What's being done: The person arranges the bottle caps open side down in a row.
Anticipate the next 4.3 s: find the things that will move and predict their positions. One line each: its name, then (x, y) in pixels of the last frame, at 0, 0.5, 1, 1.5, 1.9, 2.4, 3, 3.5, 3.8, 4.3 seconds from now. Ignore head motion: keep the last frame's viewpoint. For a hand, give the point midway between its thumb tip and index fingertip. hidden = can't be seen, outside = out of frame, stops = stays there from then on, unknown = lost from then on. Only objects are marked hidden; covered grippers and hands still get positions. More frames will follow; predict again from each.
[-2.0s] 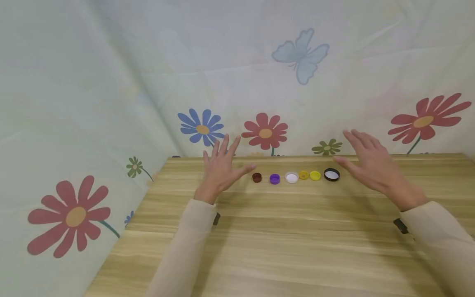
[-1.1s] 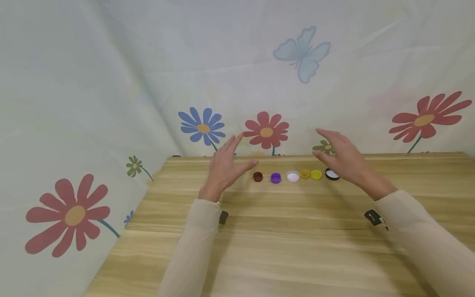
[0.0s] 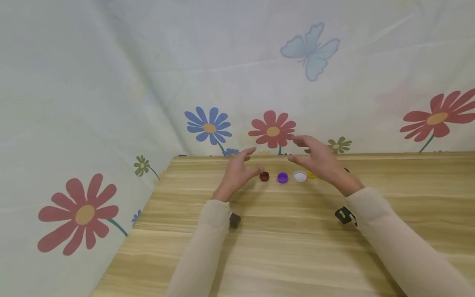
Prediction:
dark red bottle cap: (264, 177) (264, 177) (264, 177) (264, 177) (264, 177) (264, 176) (263, 175) (262, 169) stops
left hand: (255, 158) (256, 160) (256, 163) (256, 168) (256, 172) (256, 173) (256, 172) (257, 166) stops
right hand: (285, 148) (273, 156) (264, 162) (261, 163) (261, 168) (259, 173) (258, 173) (258, 168) stops

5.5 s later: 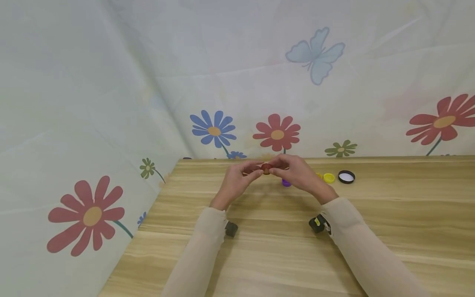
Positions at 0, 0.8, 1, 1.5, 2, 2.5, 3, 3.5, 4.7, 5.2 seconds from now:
dark red bottle cap: (266, 168) (265, 173) (266, 176) (267, 181) (266, 186) (266, 190) (266, 192) stops
left hand: (259, 167) (260, 174) (261, 177) (261, 180) (260, 185) (259, 190) (260, 192) (260, 194) (273, 182) (279, 178)
right hand: (264, 168) (262, 173) (263, 177) (264, 181) (264, 187) (264, 191) (264, 193) (264, 194) (279, 182) (286, 178)

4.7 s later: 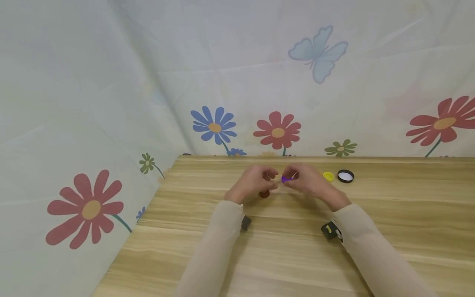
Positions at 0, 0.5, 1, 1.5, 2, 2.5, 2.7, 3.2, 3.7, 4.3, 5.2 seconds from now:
right hand: (278, 180) (286, 176) (282, 179) (281, 179) (282, 174) (284, 172) (283, 173) (282, 173) (282, 170) (280, 174) (278, 182)

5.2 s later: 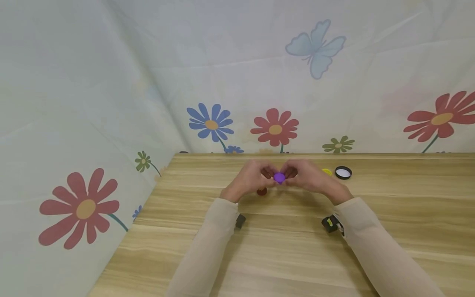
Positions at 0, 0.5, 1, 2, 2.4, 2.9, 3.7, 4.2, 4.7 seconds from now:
purple bottle cap: (279, 177) (278, 183) (277, 187) stops
left hand: (273, 179) (271, 185) (271, 187) (270, 189) (272, 188) (271, 178) (284, 168) (287, 168) (291, 171)
right hand: (276, 179) (275, 185) (275, 187) (275, 189) (276, 188) (277, 175) (291, 167) (299, 167) (299, 172)

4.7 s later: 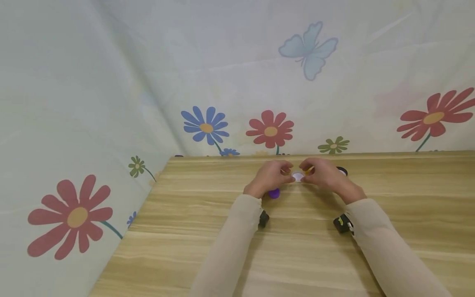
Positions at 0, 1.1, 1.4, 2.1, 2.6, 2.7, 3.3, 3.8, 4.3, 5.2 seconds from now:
white bottle cap: (298, 177) (293, 181) (291, 179) (289, 169) (289, 168) (289, 167) (289, 167) (291, 172) (291, 179) (291, 187)
left hand: (287, 172) (283, 178) (283, 178) (281, 170) (281, 165) (281, 165) (283, 169) (283, 173) (283, 180) (283, 188)
right hand: (295, 174) (290, 179) (290, 177) (288, 169) (288, 166) (288, 165) (287, 168) (288, 173) (288, 181) (288, 189)

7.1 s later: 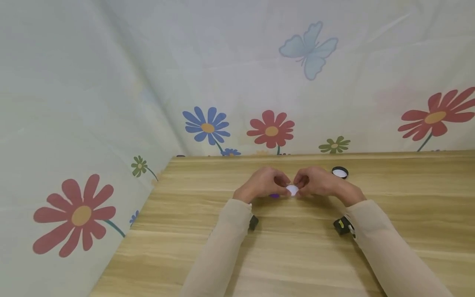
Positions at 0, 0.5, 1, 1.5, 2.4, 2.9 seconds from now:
left hand: (284, 188) (292, 175) (301, 170) stops
right hand: (289, 189) (299, 177) (311, 171) (307, 172) stops

